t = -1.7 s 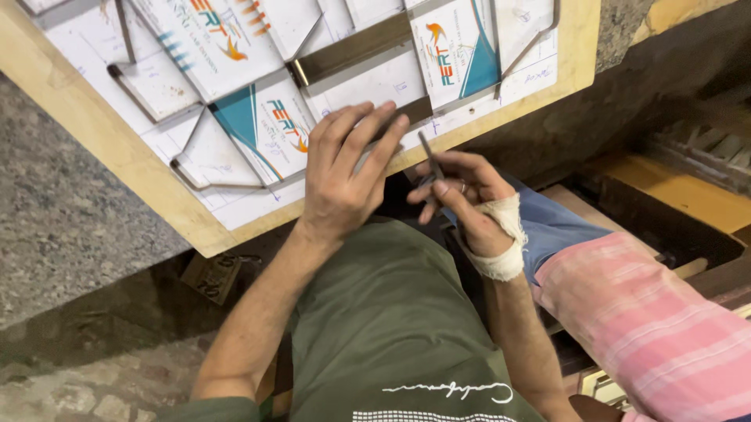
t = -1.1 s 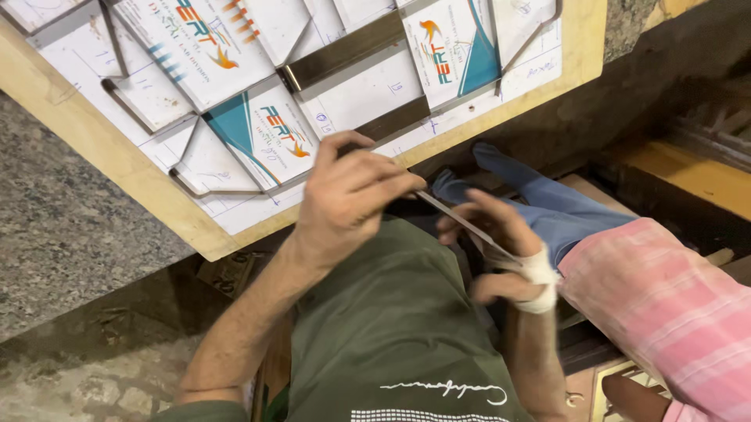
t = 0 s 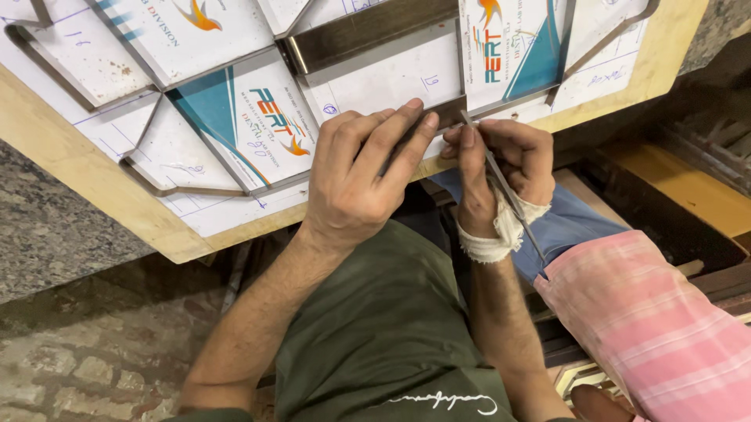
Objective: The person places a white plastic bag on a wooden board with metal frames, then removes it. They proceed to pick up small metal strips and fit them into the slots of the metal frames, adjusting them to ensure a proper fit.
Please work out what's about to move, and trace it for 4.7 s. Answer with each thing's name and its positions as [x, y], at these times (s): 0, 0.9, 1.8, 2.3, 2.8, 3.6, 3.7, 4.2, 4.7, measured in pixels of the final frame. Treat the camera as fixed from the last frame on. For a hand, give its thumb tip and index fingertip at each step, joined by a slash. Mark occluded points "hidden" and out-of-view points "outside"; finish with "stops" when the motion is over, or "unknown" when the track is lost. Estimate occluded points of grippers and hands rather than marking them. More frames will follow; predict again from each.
thin metal file: [502, 185] [466, 176] [465, 189] [486, 205] [470, 196] [522, 230] [520, 234] [543, 241] [568, 238]
metal strip with bent end: [373, 30] [373, 30] [373, 30] [373, 30] [373, 30] [373, 30] [373, 30] [373, 30] [389, 60]
left hand: [416, 135]/[427, 113] [411, 131]/[424, 107] [410, 134]/[419, 111] [407, 134]/[418, 112] [412, 140]/[415, 117] [423, 150]/[412, 127] [422, 150]/[414, 128] [388, 125]/[369, 96] [384, 111]/[376, 71]
right hand: [468, 131]/[487, 130] [442, 122]/[464, 139] [438, 131]/[458, 152] [461, 149]/[483, 163] [438, 144]/[463, 163] [507, 182]/[523, 196] [503, 186]/[519, 199] [519, 196]/[533, 193] [545, 192]/[534, 185]

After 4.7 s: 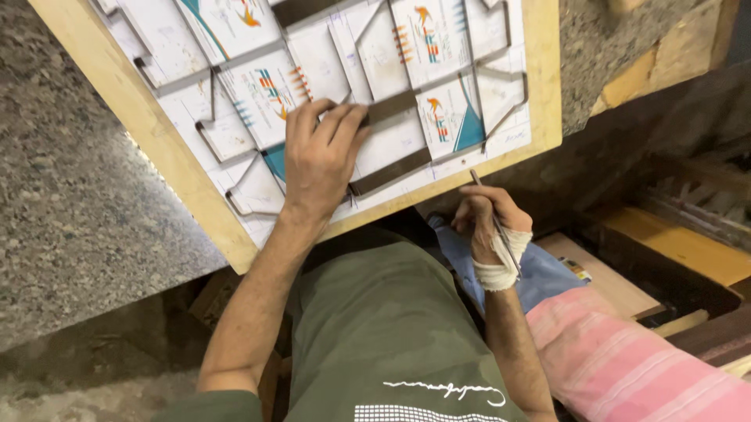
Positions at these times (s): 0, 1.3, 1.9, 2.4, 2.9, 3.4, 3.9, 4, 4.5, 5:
thin metal file: [496, 223] [552, 175] [511, 163] [480, 168] [458, 167] [438, 162] [444, 121] [439, 122] [458, 95] [458, 95]
metal strip with bent end: [371, 115] [413, 200] [391, 182] [377, 172] [383, 178] [390, 185] stops
left hand: [366, 131]/[360, 104] [430, 215]/[412, 199] [370, 185]/[363, 175] [373, 183]/[364, 179] [380, 180]/[370, 180] [381, 190]/[374, 191] stops
right hand: [476, 191]/[468, 188] [523, 204]/[511, 162] [532, 176]/[480, 166] [494, 187]/[450, 170] [470, 174]/[421, 171] [445, 162]/[400, 158] [450, 115]/[409, 120] [449, 111]/[407, 116] [469, 82]/[464, 69] [509, 104]/[503, 69]

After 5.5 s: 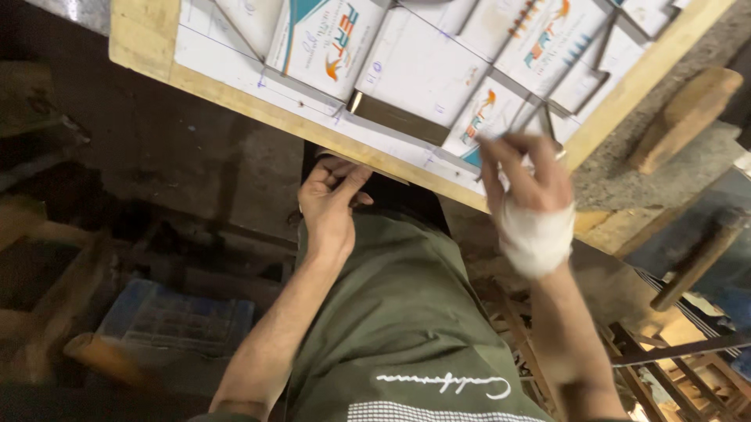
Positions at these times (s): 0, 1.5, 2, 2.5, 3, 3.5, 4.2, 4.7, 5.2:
thin metal file: [505, 166] [419, 181] [413, 179] [425, 183] [472, 213] [549, 262] [520, 193] [465, 141] [472, 116]
metal strip with bent end: [364, 168] [360, 181] [360, 177] [361, 175] [384, 195] [486, 239] [448, 71] [442, 53] [444, 52]
left hand: [367, 166]/[356, 162] [368, 176]/[355, 172] [370, 175]/[358, 169] [366, 170]/[354, 163] [385, 210]/[384, 192] [500, 274]/[516, 237] [433, 77]/[460, 43] [445, 56]/[483, 22] [443, 39]/[479, 32]
right hand: [478, 155]/[477, 138] [432, 192]/[409, 164] [425, 190]/[401, 163] [429, 188]/[414, 168] [454, 217]/[458, 191] [539, 254]/[532, 241] [522, 177]/[548, 148] [469, 119]/[496, 90] [474, 95]/[502, 71]

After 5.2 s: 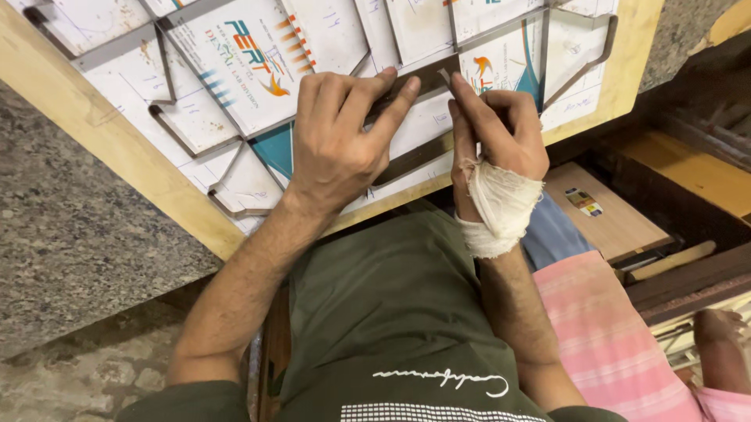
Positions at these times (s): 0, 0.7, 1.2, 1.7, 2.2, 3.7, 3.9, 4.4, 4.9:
thin metal file: [468, 121] [463, 113] [471, 124] [547, 127] [523, 137] [609, 231] [661, 242] [630, 188] [528, 166]
metal strip with bent end: [405, 87] [400, 79] [402, 77] [403, 80] [394, 87] [412, 118] stops
metal strip with bent end: outside outside outside outside outside [491, 189] [521, 227] [435, 200] [432, 193]
left hand: [390, 103]/[411, 77] [378, 102]/[408, 71] [376, 95]/[408, 68] [395, 99]/[401, 76] [403, 110]/[396, 72] [485, 206]/[492, 147] [515, 235]/[513, 187] [437, 202]/[423, 186] [432, 193]/[420, 177]
right hand: [454, 110]/[458, 81] [458, 125]/[452, 70] [457, 121]/[455, 70] [534, 103]/[546, 78] [507, 115]/[518, 87] [555, 224]/[543, 189] [591, 243]/[577, 213] [573, 188]/[564, 166] [503, 180]/[509, 154]

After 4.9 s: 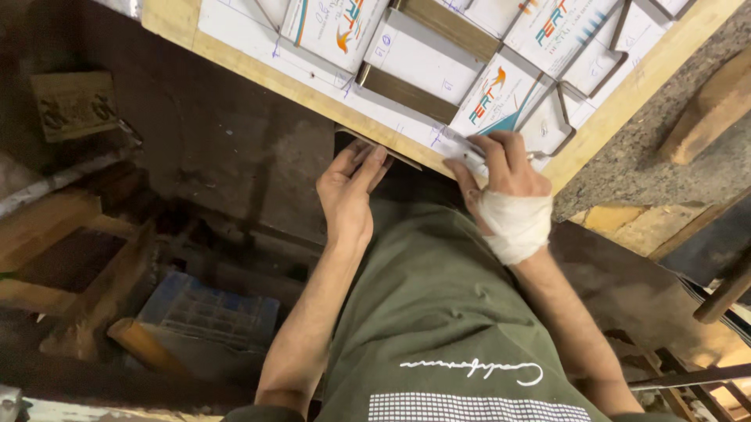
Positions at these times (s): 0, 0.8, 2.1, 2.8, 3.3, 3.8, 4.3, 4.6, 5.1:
thin metal file: [482, 158] [433, 158] [429, 164] [427, 158] [430, 159] [496, 164] [536, 157] [563, 147] [554, 79]
metal strip with bent end: [379, 149] [374, 145] [373, 150] [377, 147] [369, 146] [372, 155] [466, 179] [489, 156] [494, 17]
left hand: [377, 151]/[374, 136] [380, 152]/[371, 139] [375, 156]/[369, 144] [383, 156]/[375, 139] [377, 150]/[369, 135] [370, 164]/[367, 148] [451, 187]/[451, 157] [499, 143]/[517, 105] [491, 2]/outside
right hand: [454, 162]/[479, 135] [425, 162]/[417, 139] [423, 165]/[415, 147] [427, 167]/[416, 145] [429, 168]/[413, 141] [483, 159]/[482, 145] [498, 153]/[504, 114] [538, 133]/[532, 116] [541, 53]/[542, 51]

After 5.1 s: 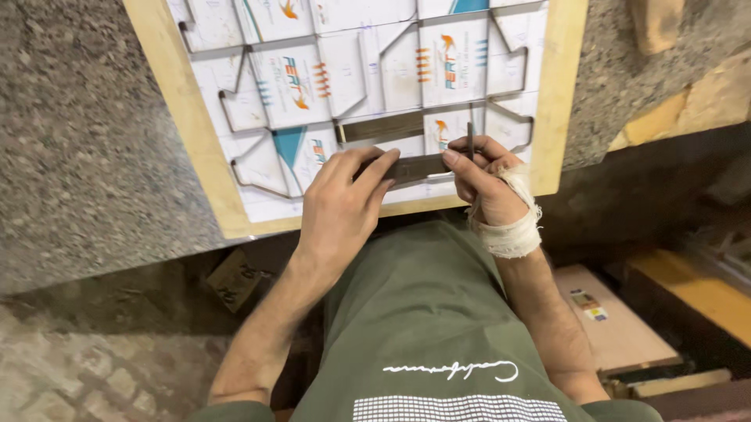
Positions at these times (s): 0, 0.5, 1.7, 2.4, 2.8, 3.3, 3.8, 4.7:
thin metal file: [472, 158] [433, 138] [386, 79] [355, 52] [342, 43] [341, 44] [369, 58] [334, 43]
metal strip with bent end: [405, 169] [375, 90] [329, 15] [333, 13] [333, 14] [335, 15] stops
left hand: [392, 184]/[394, 152] [372, 117]/[370, 108] [302, 32]/[311, 5] [305, 21]/[311, 11] [310, 27]/[309, 19] [311, 27]/[308, 20] [311, 31]/[312, 26] [311, 37]/[310, 24]
right hand: [451, 155]/[454, 145] [408, 124]/[415, 110] [378, 70]/[377, 44] [348, 43]/[349, 16] [335, 39]/[329, 6] [337, 40]/[334, 10] [361, 45]/[364, 22] [330, 40]/[325, 7]

